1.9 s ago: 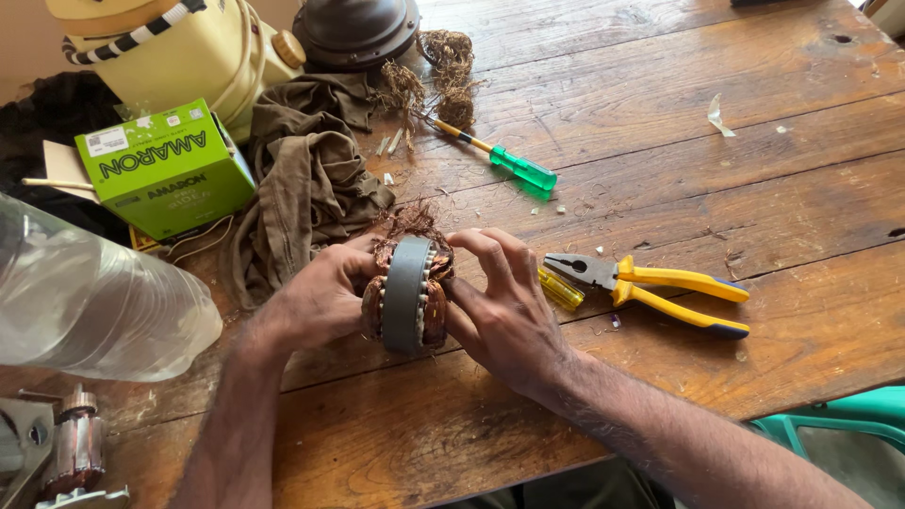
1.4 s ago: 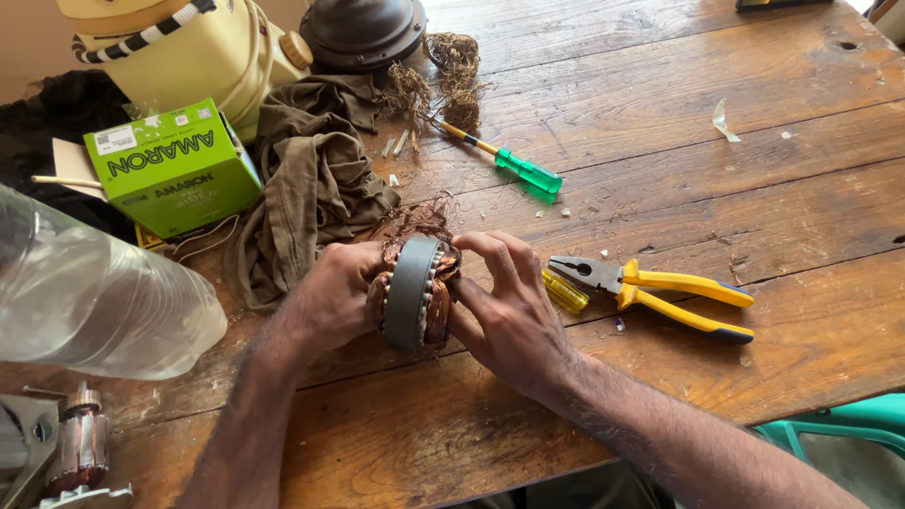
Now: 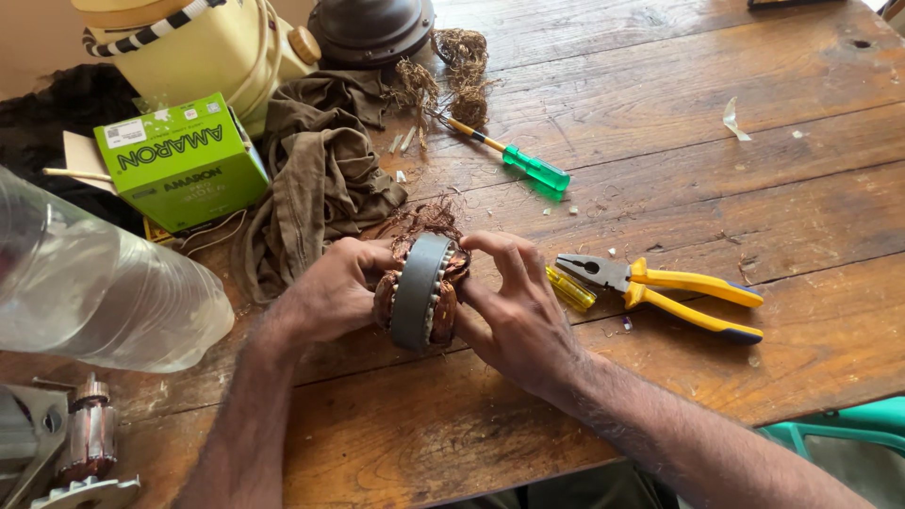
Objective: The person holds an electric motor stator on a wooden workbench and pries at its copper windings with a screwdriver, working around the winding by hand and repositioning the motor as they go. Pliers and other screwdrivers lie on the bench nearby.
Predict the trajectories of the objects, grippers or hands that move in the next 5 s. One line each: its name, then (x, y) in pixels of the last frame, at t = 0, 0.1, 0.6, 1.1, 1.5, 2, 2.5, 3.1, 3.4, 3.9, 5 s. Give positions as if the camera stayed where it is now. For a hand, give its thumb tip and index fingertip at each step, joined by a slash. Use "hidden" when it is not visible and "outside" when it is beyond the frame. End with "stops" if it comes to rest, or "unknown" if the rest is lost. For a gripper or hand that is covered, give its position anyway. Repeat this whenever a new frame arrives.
right hand: (448, 310)/(450, 278) (447, 312)/(449, 283) (448, 312)/(463, 291) (446, 314)/(446, 277) (456, 308)/(451, 276) (450, 310)/(465, 295) (449, 311)/(459, 283) (450, 311)/(452, 279) (452, 315)/(453, 285) (453, 310)/(465, 283) (454, 301)/(456, 277)

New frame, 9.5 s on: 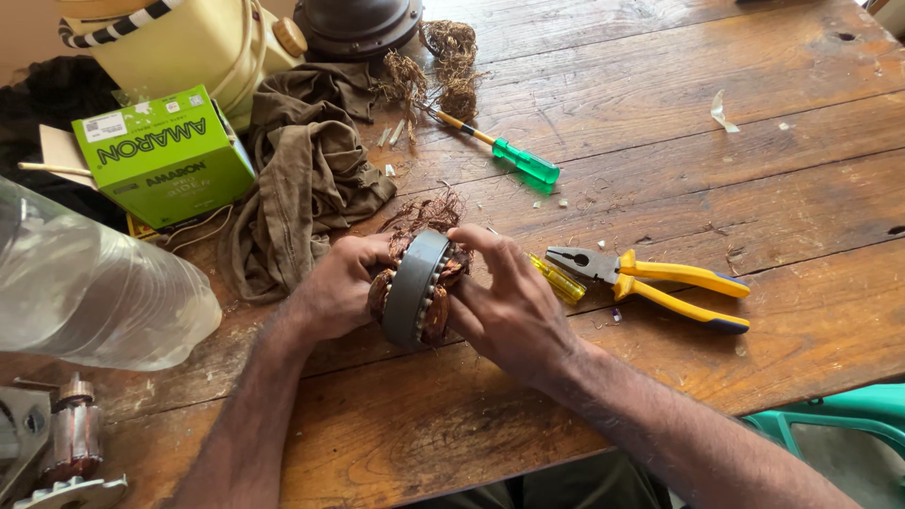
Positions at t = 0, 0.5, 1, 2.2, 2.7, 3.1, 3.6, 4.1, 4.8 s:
grey motor stator with copper windings: (416, 288) (421, 280) (421, 279) (423, 281) (425, 277) (428, 278) (428, 272) stops
yellow-handled screwdriver: (552, 276) (541, 270) (541, 273) (557, 286) (473, 319) (488, 325) (482, 316) (482, 306) (480, 291)
left hand: (421, 292)/(423, 277) (420, 279)/(422, 269) (418, 299)/(434, 271) (421, 294)/(431, 265) (421, 287)/(439, 268) (428, 292)/(440, 266) (432, 285)/(442, 259) stops
right hand: (439, 305)/(453, 277) (538, 287)/(546, 256) (543, 291)/(542, 250) (547, 287)/(543, 258) (484, 349)/(472, 316) (488, 339)/(458, 299) (497, 339)/(462, 293) (484, 320)/(451, 288) (458, 295)/(454, 281)

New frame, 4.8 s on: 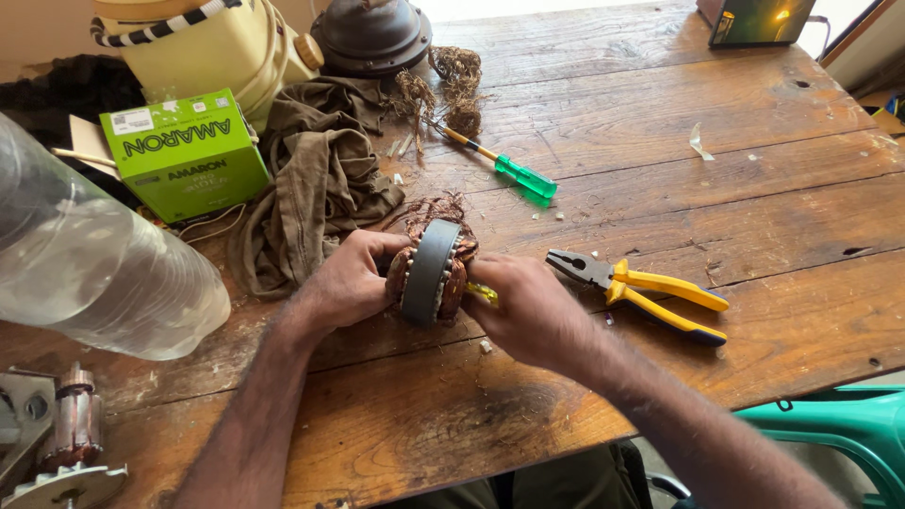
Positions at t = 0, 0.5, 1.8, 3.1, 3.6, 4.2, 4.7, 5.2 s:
grey motor stator with copper windings: (430, 270) (432, 274) (426, 277) (427, 276) (434, 239) (448, 250) stops
yellow-handled screwdriver: (484, 293) (491, 296) hidden (512, 264) (547, 263) (525, 285) (516, 296) (506, 306)
left hand: (437, 284)/(445, 266) (431, 287)/(444, 268) (428, 291)/(435, 270) (415, 245)/(424, 213) (419, 251)/(413, 189) (457, 279)/(437, 198) (469, 270)/(441, 200) (474, 261)/(434, 221)
right hand: (459, 299)/(454, 286) (462, 296)/(446, 284) (460, 310)/(446, 290) (489, 267)/(503, 257) (527, 255)/(543, 253) (503, 292)/(528, 288) (493, 296)/(521, 303) (484, 300)/(517, 317)

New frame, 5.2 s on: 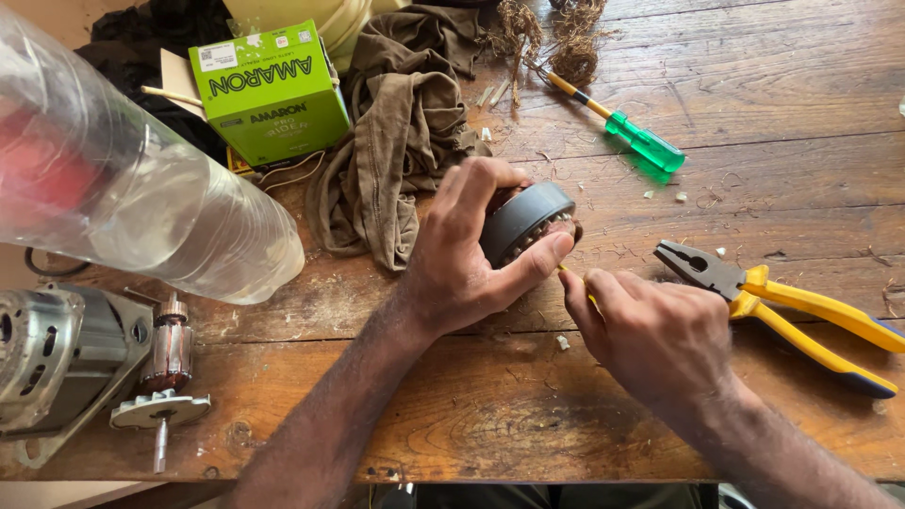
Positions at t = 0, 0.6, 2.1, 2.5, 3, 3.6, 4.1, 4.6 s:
grey motor stator with copper windings: (529, 228) (553, 227) (526, 208) (530, 205) stops
yellow-handled screwdriver: (590, 296) hidden (608, 271) (611, 268) (614, 265) (609, 267) (610, 245) (609, 249)
left hand: (561, 243)/(521, 191) (602, 255)/(551, 182) (547, 213)/(521, 167) (551, 208)/(528, 160) (564, 222)/(540, 166) (562, 215)/(542, 162) (553, 203)/(534, 154) (558, 206)/(541, 156)
right hand: (565, 285)/(601, 309) (601, 299)/(613, 290) (571, 271)/(596, 273) (570, 253)/(587, 258) (574, 269)/(591, 267) (571, 265)/(587, 269) (560, 253)/(589, 262) (569, 255)/(589, 265)

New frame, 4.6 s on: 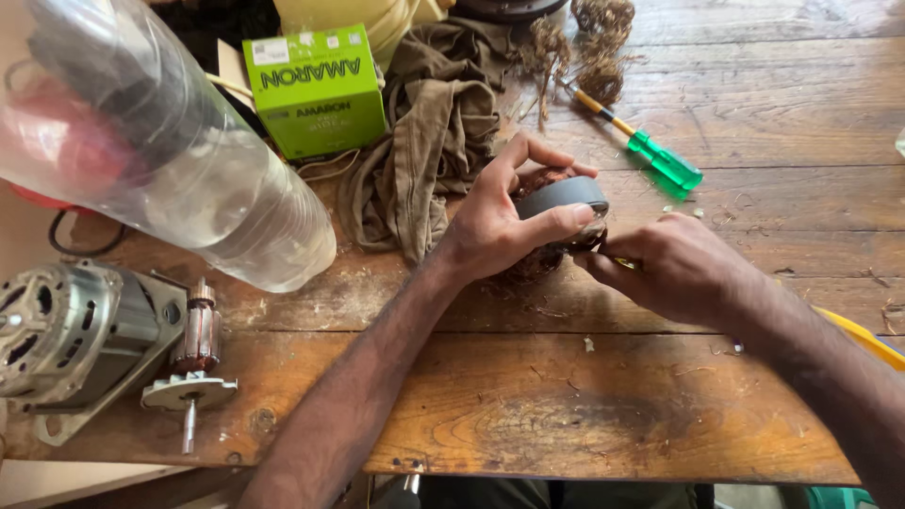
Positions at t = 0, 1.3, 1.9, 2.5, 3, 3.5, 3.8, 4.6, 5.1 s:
yellow-handled screwdriver: (622, 260) (581, 262) (573, 256) (601, 278) (595, 279) (630, 258) (621, 265) stops
left hand: (585, 215)/(567, 167) (566, 212)/(551, 168) (538, 189)/(539, 158) (577, 218)/(549, 169) (568, 224)/(550, 170) (540, 227)/(552, 187) (544, 234)/(555, 195) stops
right hand: (584, 264)/(602, 275) (585, 270)/(584, 271) (583, 266)/(593, 282) (576, 278)/(590, 274) (576, 280)/(577, 272) (600, 263)/(621, 263) (590, 270)/(619, 275) (582, 267)/(598, 272) (585, 264)/(599, 267)

